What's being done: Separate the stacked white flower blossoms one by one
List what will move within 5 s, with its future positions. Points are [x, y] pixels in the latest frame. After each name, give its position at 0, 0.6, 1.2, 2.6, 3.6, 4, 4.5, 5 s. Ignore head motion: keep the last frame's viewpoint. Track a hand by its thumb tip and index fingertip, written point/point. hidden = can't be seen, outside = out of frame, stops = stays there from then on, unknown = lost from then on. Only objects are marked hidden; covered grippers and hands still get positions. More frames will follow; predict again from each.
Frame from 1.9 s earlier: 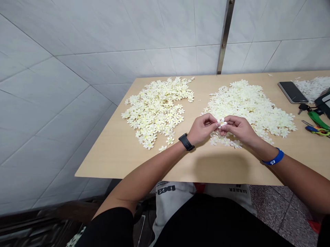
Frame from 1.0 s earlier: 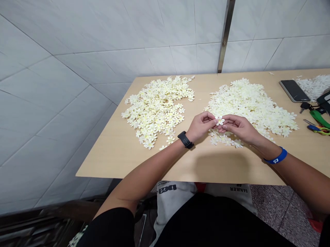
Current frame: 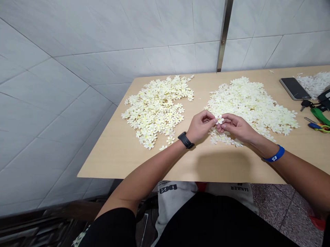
right hand: [219, 126]/[219, 121] [220, 128]/[221, 122] [222, 126]/[220, 113] [221, 127]/[223, 125] [218, 126]/[222, 128] [221, 128]/[221, 127] [218, 127]/[223, 127] [223, 129]/[220, 125]

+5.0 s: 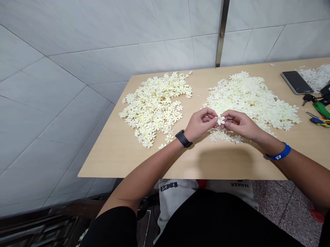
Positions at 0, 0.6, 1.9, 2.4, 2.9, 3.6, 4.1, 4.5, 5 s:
right hand: [222, 126]/[219, 122] [220, 127]/[217, 122] [219, 122]/[221, 120] [218, 121]/[222, 122] [218, 124]/[218, 120] [217, 126]/[221, 126] [219, 125]/[219, 125] [217, 121]/[219, 125] [217, 125]/[218, 125]

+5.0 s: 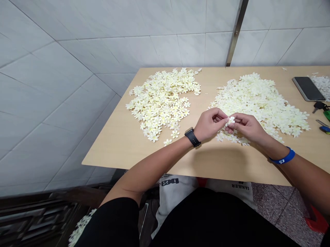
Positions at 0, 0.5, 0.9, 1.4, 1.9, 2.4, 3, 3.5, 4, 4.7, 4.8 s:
stack of white flower blossoms: [231, 121] [228, 118] [219, 105] [226, 114] [228, 119] [231, 121] [228, 119] [232, 120] [227, 119] stops
left hand: [229, 120]/[226, 121] [226, 115]/[223, 117] [220, 104]/[214, 106] [230, 116]/[222, 111] [231, 120]/[224, 118] [230, 124]/[227, 125] [228, 119]/[224, 119] [230, 122]/[229, 122] [225, 120]/[223, 119] [228, 122]/[228, 123] [227, 120]/[226, 120]
right hand: [226, 125]/[227, 125] [228, 125]/[226, 119] [223, 137]/[225, 141] [229, 120]/[231, 117] [228, 122]/[230, 123] [226, 126]/[232, 124] [227, 124]/[228, 121] [225, 124]/[230, 124] [226, 122]/[229, 124] [228, 123]/[229, 125] [227, 122]/[227, 123]

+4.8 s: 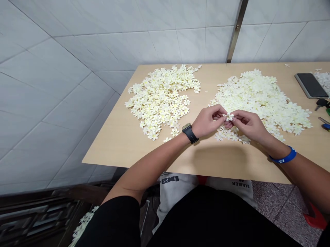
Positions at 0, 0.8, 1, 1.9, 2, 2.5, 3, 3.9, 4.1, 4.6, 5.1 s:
stack of white flower blossoms: [229, 117] [232, 120] [232, 119] [233, 121] [229, 120] [232, 115] [229, 117] [229, 118] [230, 116] [230, 117] [234, 111]
left hand: [227, 118]/[226, 118] [231, 121]/[219, 127] [231, 121]/[220, 127] [230, 121]/[222, 126] [229, 119]/[221, 125] [232, 118]/[229, 117] [227, 118]/[229, 116] [227, 119]/[229, 118] [228, 117]/[228, 114] [226, 115]/[226, 118] [225, 113]/[224, 115]
right hand: [228, 120]/[228, 121] [230, 123]/[243, 131] [230, 122]/[245, 130] [228, 123]/[241, 131] [228, 122]/[241, 131] [231, 120]/[236, 129] [230, 122]/[230, 122] [231, 122]/[231, 123] [231, 121]/[232, 124] [231, 120]/[232, 123] [236, 112]/[238, 117]

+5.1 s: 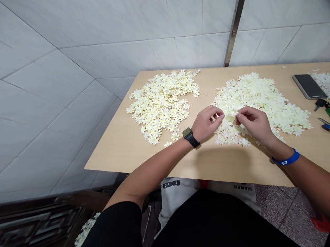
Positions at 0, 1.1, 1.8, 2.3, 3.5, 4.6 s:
stack of white flower blossoms: [233, 114] [228, 121] [230, 122] [227, 118] [230, 120] [232, 114]
left hand: [224, 117]/[223, 118] [231, 124]/[226, 121] [231, 125]/[228, 124] [224, 115]/[222, 117] [232, 124]/[230, 121] [219, 115]/[216, 115]
right hand: [235, 115]/[237, 120] [228, 124]/[231, 126] [228, 124]/[231, 127] [228, 122]/[233, 125] [228, 121]/[231, 126] [233, 115]/[237, 119]

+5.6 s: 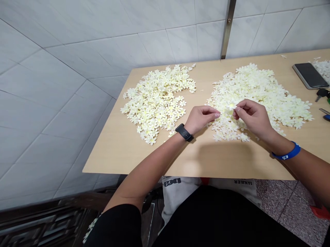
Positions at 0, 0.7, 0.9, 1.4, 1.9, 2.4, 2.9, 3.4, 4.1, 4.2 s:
left hand: [222, 115]/[219, 115] [225, 113]/[218, 117] [222, 114]/[218, 118] [226, 116]/[218, 119] [222, 117]/[218, 120] [222, 113]/[218, 115] [226, 117]/[219, 117] [228, 120]/[224, 112] [225, 115]/[225, 113] [223, 115]/[225, 113]

